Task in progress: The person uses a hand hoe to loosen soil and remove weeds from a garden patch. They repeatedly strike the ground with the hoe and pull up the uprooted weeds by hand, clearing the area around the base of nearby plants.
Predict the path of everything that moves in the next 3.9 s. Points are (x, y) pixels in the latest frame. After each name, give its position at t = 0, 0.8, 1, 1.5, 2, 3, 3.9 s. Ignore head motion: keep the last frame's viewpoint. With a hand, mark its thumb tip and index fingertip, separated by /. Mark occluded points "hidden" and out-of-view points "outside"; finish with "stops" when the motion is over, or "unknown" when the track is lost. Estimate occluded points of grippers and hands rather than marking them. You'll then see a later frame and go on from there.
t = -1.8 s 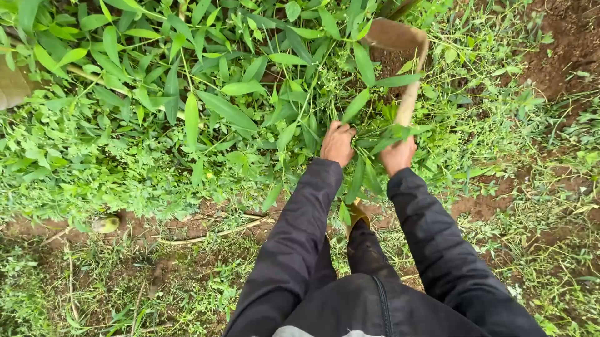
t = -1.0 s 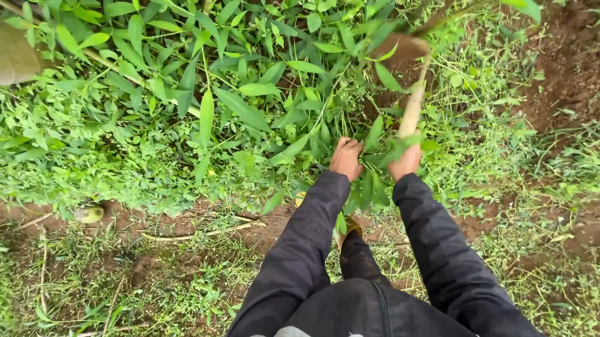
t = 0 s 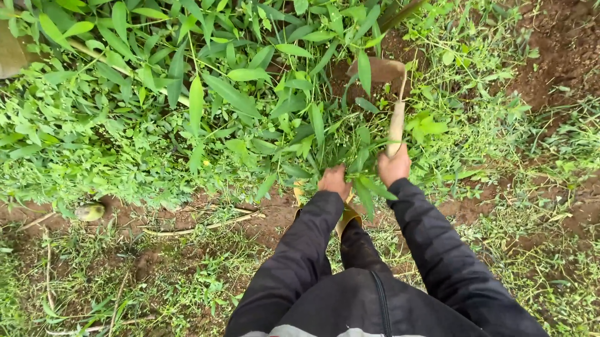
hand hoe with wooden handle: (399, 105) (408, 139) (423, 132) (432, 126) (446, 117) (425, 140) (421, 125)
bunch of green leafy weeds: (356, 170) (383, 160) (388, 154) (393, 155) (388, 160) (381, 171) (361, 174)
left hand: (351, 183)/(344, 166) (362, 168)/(367, 151) (370, 161)/(376, 149) (367, 160)/(389, 144) (364, 168)/(372, 160) (369, 172)/(373, 166) (355, 186)/(355, 174)
right hand: (380, 154)/(389, 141) (387, 178)/(403, 172) (399, 171)/(408, 164) (402, 167)/(410, 165) (414, 155)/(413, 157) (399, 181)/(397, 180) (391, 168)/(395, 162)

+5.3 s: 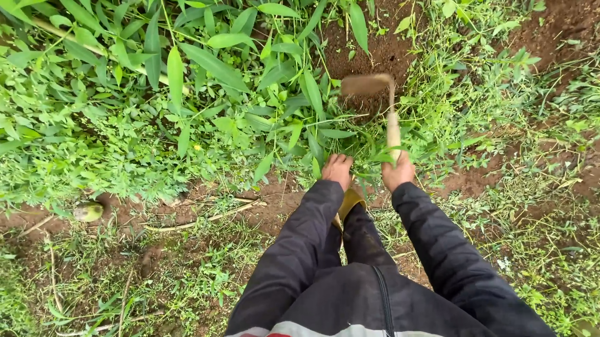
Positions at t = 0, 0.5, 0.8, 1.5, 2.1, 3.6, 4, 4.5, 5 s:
hand hoe with wooden handle: (392, 116) (412, 115) (407, 135) (435, 117) (426, 115) (462, 112) (459, 114) (423, 133) (418, 149)
bunch of green leafy weeds: (358, 157) (346, 167) (352, 168) (373, 162) (381, 158) (407, 145) (395, 147) (383, 159) (381, 171)
left hand: (349, 173)/(350, 161) (335, 181)/(337, 172) (341, 180)/(342, 174) (370, 179)/(374, 166) (377, 178)/(380, 164) (388, 147)/(414, 114) (386, 153)/(390, 145) (371, 170)/(375, 163) (374, 187)/(376, 179)
right hand: (380, 160)/(387, 156) (383, 160)/(396, 151) (388, 176)/(394, 169) (411, 159)/(413, 151) (418, 158)/(421, 151) (426, 148)/(432, 145) (422, 153)/(428, 148) (414, 174)/(415, 170) (405, 188)/(411, 179)

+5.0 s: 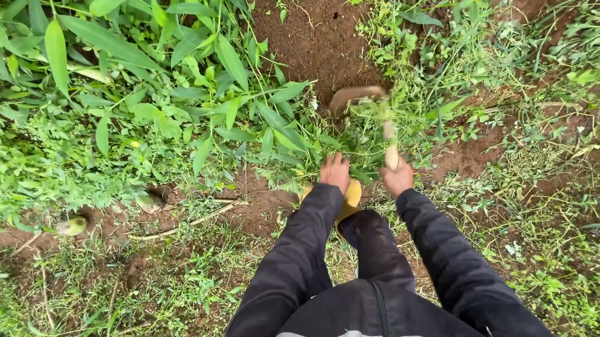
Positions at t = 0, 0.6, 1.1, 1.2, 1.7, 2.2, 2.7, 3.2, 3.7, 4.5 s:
hand hoe with wooden handle: (389, 124) (422, 103) (393, 113) (383, 126) (383, 125) (395, 121) (399, 122) (386, 142) (375, 149) (381, 131)
bunch of green leafy weeds: (351, 154) (351, 150) (350, 149) (352, 147) (353, 126) (338, 144) (337, 154) (339, 156) (330, 160) (326, 163)
left hand: (345, 173)/(346, 164) (347, 171)/(347, 157) (348, 165)/(351, 150) (347, 161)/(355, 147) (351, 133)/(358, 120) (336, 154)/(339, 144) (333, 162)/(335, 152) (335, 166)/(337, 155) (326, 168)/(329, 158) (323, 172)/(324, 160)
right hand: (378, 171)/(386, 160) (389, 148)/(393, 143) (379, 160)/(383, 149) (374, 168)/(377, 160) (364, 160)/(373, 154) (372, 157)/(382, 143) (373, 160)/(377, 149) (363, 177)/(370, 167) (354, 183)/(360, 174) (361, 166)/(364, 161)

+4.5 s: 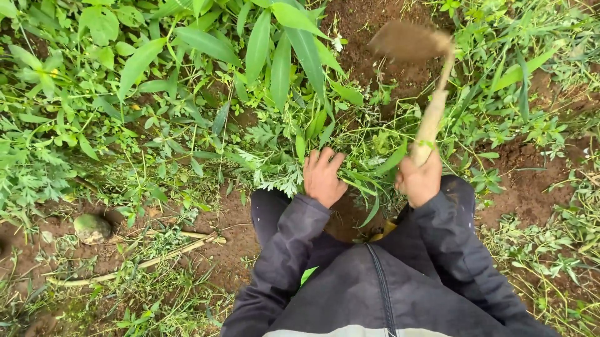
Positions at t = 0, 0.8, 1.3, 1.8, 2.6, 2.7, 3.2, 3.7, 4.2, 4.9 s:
hand hoe with wooden handle: (438, 95) (421, 92) (410, 97) (408, 52) (409, 56) (361, 88) (364, 107) (353, 113) (345, 109) outside
bunch of green leafy weeds: (345, 164) (338, 155) (329, 86) (321, 129) (322, 145) (321, 147) (323, 150) (327, 156) (328, 144) (316, 94)
left hand: (339, 179)/(343, 158) (338, 172)/(337, 154) (321, 94)/(322, 57) (313, 137)/(319, 118) (308, 152)/(313, 134) (310, 153)/(316, 134) (310, 155)/(317, 137) (326, 154)/(318, 144) (309, 159)/(319, 133) (311, 130)/(311, 119)
right hand: (403, 158)/(408, 148) (389, 153)/(395, 142) (383, 156)/(395, 149) (379, 122)/(385, 104) (372, 123)/(378, 105) (374, 133)/(376, 115) (372, 166)/(372, 149) (383, 149)/(386, 145) (384, 141)/(389, 143) (372, 43)/(387, 28)

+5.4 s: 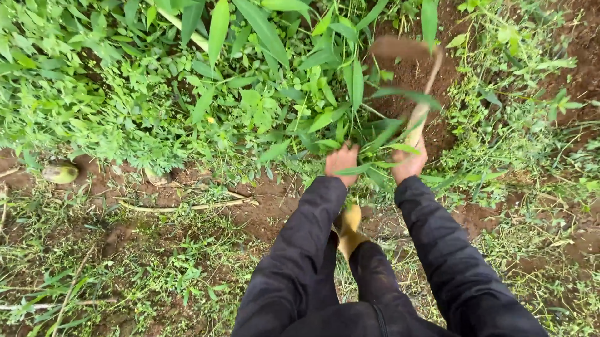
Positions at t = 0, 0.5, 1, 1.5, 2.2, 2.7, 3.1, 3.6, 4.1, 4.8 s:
hand hoe with wooden handle: (423, 103) (396, 104) (386, 139) (385, 131) (405, 122) (375, 142) (378, 143) (385, 135) (411, 132) (396, 137)
bunch of green leafy weeds: (358, 150) (346, 154) (348, 154) (343, 142) (342, 148) (340, 149) (339, 146) (339, 149) (341, 164) (344, 148)
left hand: (356, 166)/(359, 150) (352, 172)/(346, 163) (354, 175)/(349, 154) (345, 164)/(341, 147) (347, 173)/(342, 159) (342, 170)/(342, 160) (341, 170)/(341, 157) (342, 173)/(340, 161) (343, 186)/(343, 175) (340, 158)/(344, 144)
right hand: (409, 137)/(408, 134) (400, 143)/(403, 139) (383, 179)/(387, 171) (382, 175)/(388, 162) (382, 169)/(389, 161) (373, 182)/(379, 172) (376, 179)/(381, 169) (376, 183)/(382, 173) (387, 175)/(395, 167) (377, 182)/(386, 171)

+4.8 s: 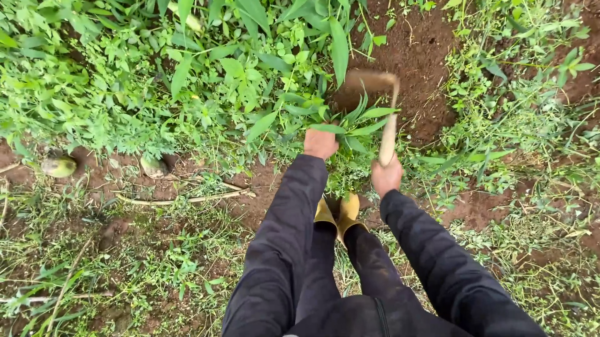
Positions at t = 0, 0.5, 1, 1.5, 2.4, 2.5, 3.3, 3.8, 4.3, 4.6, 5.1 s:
hand hoe with wooden handle: (392, 114) (393, 95) (374, 119) (364, 140) (375, 156) (383, 144) (405, 133) (381, 162) (385, 152) (374, 145) (372, 140)
bunch of green leafy weeds: (337, 129) (335, 136) (336, 145) (335, 156) (336, 165) (336, 166) (336, 169) (336, 174) (330, 171) (319, 167) (317, 169)
left hand: (334, 140)/(337, 125) (338, 153)/(336, 135) (340, 170)/(339, 154) (344, 179)/(342, 168) (345, 183)/(340, 171) (343, 183)/(339, 172) (341, 188)/(337, 172) (343, 192)/(341, 175) (335, 188)/(333, 172) (326, 186)/(325, 168) (326, 188)/(324, 171)
right hand: (373, 164)/(382, 153) (374, 145)/(382, 133) (371, 166)/(379, 155) (376, 180)/(380, 169) (385, 194)/(389, 186) (381, 188)/(389, 179) (390, 177)/(397, 171) (380, 202)/(385, 192) (376, 188)/(384, 181) (374, 182)/(381, 173) (372, 176)/(380, 168)

